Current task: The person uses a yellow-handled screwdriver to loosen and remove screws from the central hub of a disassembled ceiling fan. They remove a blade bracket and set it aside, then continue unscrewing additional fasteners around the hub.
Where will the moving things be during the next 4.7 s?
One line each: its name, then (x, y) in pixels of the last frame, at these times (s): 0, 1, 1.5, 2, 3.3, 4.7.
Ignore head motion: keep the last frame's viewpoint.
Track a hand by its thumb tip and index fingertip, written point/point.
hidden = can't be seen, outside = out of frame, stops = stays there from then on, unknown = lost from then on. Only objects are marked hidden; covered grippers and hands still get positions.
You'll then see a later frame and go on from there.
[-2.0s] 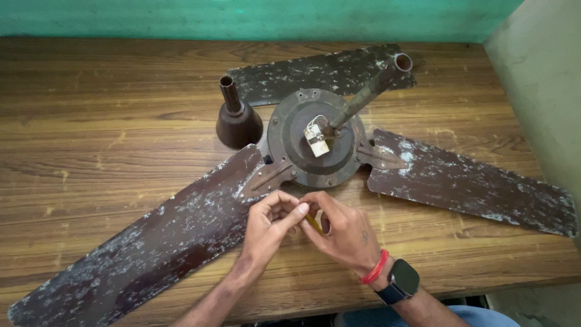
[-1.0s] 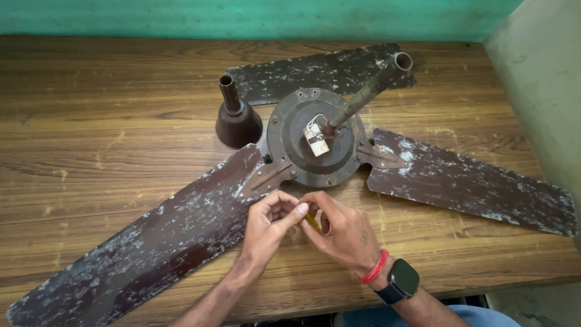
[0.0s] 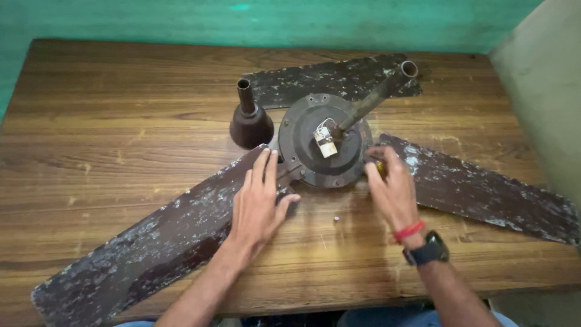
yellow-handled screwdriver: (379, 167) (381, 190) (379, 195) (378, 203) (298, 199) (293, 199)
worn brown fan blade with bracket: (159, 243) (136, 273) (134, 265) (120, 281) stops
ceiling fan hub with downrod and blade: (325, 141) (319, 157) (315, 162) (310, 165) stops
small metal screw: (302, 174) (302, 174) (302, 174) (302, 174) (302, 174) (284, 203)
left hand: (299, 197)/(273, 149) (281, 204)/(270, 176) (288, 217)/(260, 173) (287, 207)/(278, 169) (280, 212)/(275, 186) (282, 209)/(281, 193)
right hand: (370, 163)/(369, 151) (359, 188)/(374, 161) (353, 192)/(369, 166) (384, 190)/(366, 170) (304, 200)/(299, 182) (304, 204)/(304, 191)

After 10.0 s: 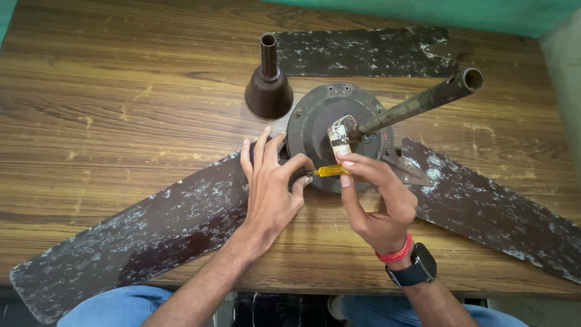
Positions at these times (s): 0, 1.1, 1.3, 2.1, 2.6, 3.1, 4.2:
yellow-handled screwdriver: (330, 171) (357, 184) (364, 186) (358, 207) (346, 213) (321, 218) (354, 214)
worn brown fan blade with bracket: (147, 234) (147, 234) (147, 234) (122, 199) (113, 186) (120, 185) (120, 185)
small metal screw: hidden hidden hidden hidden hidden (353, 202) (336, 211)
small metal screw: (310, 173) (332, 182) (334, 182) (334, 202) (326, 210) (304, 215) (301, 216)
left hand: (307, 181)/(309, 169) (330, 189)/(332, 176) (331, 209)/(317, 142) (223, 219)/(248, 131) (227, 185)/(245, 128) (289, 212)/(296, 201) (297, 219)/(307, 210)
right hand: (345, 174)/(348, 161) (338, 186)/(332, 178) (342, 187)/(338, 180) (338, 207)/(333, 198) (328, 214)/(325, 210) (307, 224)/(309, 219) (340, 215)/(342, 208)

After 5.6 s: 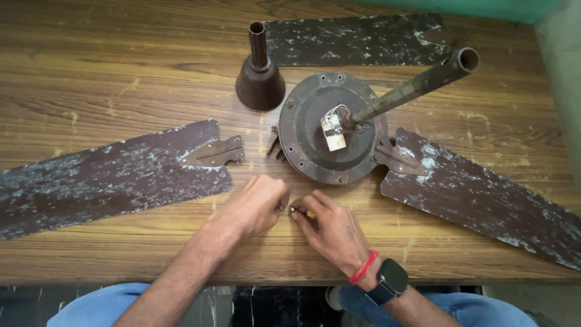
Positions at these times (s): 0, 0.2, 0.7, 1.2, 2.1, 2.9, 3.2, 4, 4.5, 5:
yellow-handled screwdriver: (310, 214) (311, 213) (315, 210) (362, 239) (375, 222) (378, 218) (380, 211) (382, 206) (382, 201) (376, 193)
ceiling fan hub with downrod and blade: (333, 128) (333, 128) (333, 128) (335, 127) (346, 118) stops
black shackle clamp: (274, 143) (274, 143) (274, 143) (274, 143) (274, 143) (265, 132) (251, 126) (240, 118) stops
left hand: (266, 209)/(278, 208) (268, 206)/(280, 205) (273, 203)/(285, 196) (293, 158)/(278, 136) (307, 160)/(293, 122) (261, 149)/(256, 128) (246, 140)/(242, 123) (280, 164)/(291, 153) (253, 148)/(265, 131) (259, 169)/(265, 166)
right hand: (296, 215)/(299, 210) (300, 216)/(301, 210) (294, 212)/(293, 202) (361, 174)/(349, 178) (374, 163)/(368, 163) (378, 162)/(374, 165) (379, 162)/(374, 164) (379, 161)/(374, 163) (379, 160)/(374, 163) (376, 151)/(361, 157)

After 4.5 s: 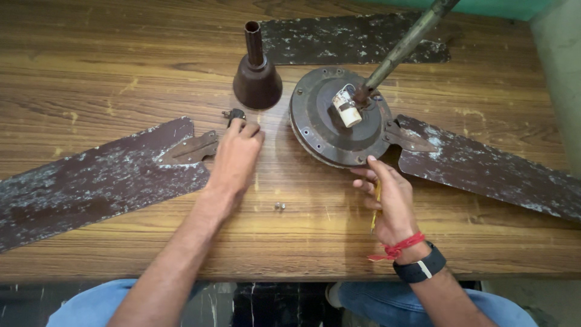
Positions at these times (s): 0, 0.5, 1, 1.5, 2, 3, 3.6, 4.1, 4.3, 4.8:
yellow-handled screwdriver: (377, 200) (371, 192) (377, 199) (363, 192) (356, 199) (364, 192) (420, 144) (404, 127) (400, 129) (399, 130)
ceiling fan hub with downrod and blade: (340, 116) (342, 116) (339, 124) (320, 137) (317, 143) (314, 140) stops
left hand: (248, 149)/(260, 132) (254, 169)/(260, 166) (252, 180)/(250, 170) (277, 134)/(270, 119) (269, 140)/(262, 117) (268, 145)/(264, 128) (334, 188)/(288, 120) (337, 202)/(298, 126) stops
right hand: (373, 159)/(368, 162) (370, 150)/(355, 156) (364, 161)/(361, 171) (343, 178)/(336, 192) (335, 192)/(328, 206) (344, 184)/(338, 196) (434, 131)/(421, 105) (409, 121)/(415, 111) (401, 123)/(411, 113) (398, 124)/(410, 116)

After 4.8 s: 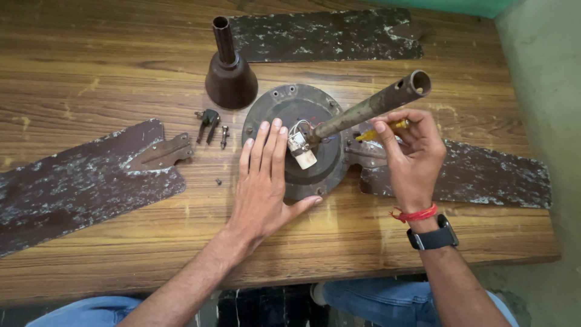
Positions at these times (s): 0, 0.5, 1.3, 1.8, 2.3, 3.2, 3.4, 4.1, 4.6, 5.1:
right hand: (379, 126)/(391, 119) (372, 129)/(384, 110) (369, 132)/(372, 116) (366, 130)/(373, 113) (371, 130)/(374, 121) (371, 130)/(380, 105) (374, 128)/(384, 108) (379, 128)/(384, 112) (381, 127)/(393, 109) (383, 124)/(393, 110)

